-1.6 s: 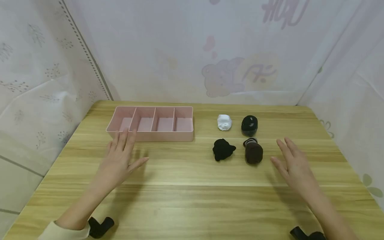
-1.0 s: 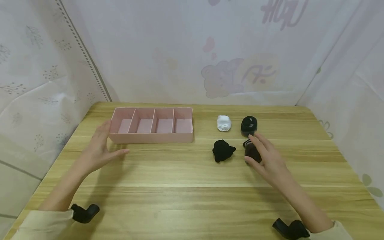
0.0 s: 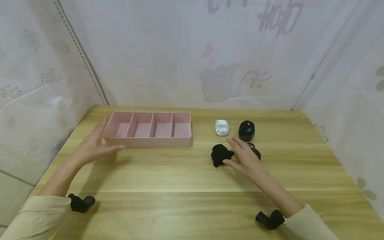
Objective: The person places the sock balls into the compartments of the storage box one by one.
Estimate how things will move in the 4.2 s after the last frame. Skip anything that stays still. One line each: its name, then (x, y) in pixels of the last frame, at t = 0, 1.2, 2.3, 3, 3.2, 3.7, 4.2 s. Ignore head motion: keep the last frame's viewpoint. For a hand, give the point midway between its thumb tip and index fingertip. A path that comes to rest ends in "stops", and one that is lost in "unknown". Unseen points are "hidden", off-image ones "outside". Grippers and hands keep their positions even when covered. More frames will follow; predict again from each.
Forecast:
black sock ball: (221, 155) (219, 156) (193, 121) (179, 127) (178, 128) stops
right hand: (222, 151) (213, 155) (187, 120) (171, 126) (172, 128) (172, 129) (190, 124)

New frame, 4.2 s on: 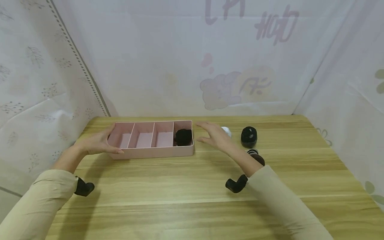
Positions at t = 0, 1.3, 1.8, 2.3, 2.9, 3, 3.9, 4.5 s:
brown striped sock ball: (256, 159) hidden hidden (233, 144) (185, 129) (180, 130) (160, 134) (160, 137)

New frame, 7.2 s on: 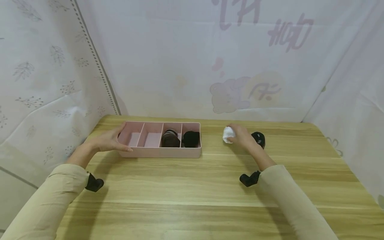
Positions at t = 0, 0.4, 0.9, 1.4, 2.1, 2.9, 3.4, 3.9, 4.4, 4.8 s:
white sock ball: (229, 135) (211, 123) (184, 121) (160, 127) (150, 135) (150, 140) stops
right hand: (222, 132) (205, 120) (177, 119) (152, 125) (142, 133) (145, 140) (145, 139) (210, 121) (251, 131) (253, 137)

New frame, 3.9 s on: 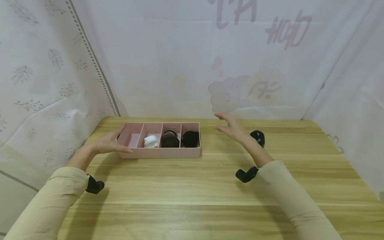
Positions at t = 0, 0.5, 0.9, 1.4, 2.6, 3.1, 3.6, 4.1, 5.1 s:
dark sock ball with pale marks: (257, 139) (257, 139) (257, 141) (256, 141) (251, 137) (233, 128) (206, 121) (173, 122) (134, 128)
right hand: (210, 121) (250, 130) (253, 136) (253, 138) (246, 135) (229, 127) (201, 120) (167, 121) (128, 127)

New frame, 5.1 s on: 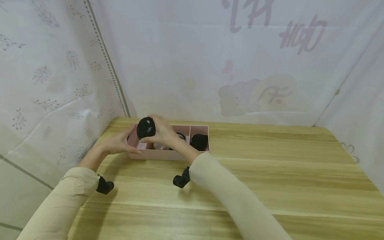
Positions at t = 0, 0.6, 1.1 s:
dark sock ball with pale marks: (146, 129) (136, 132) (136, 135)
right hand: (139, 128) (130, 131) (130, 135)

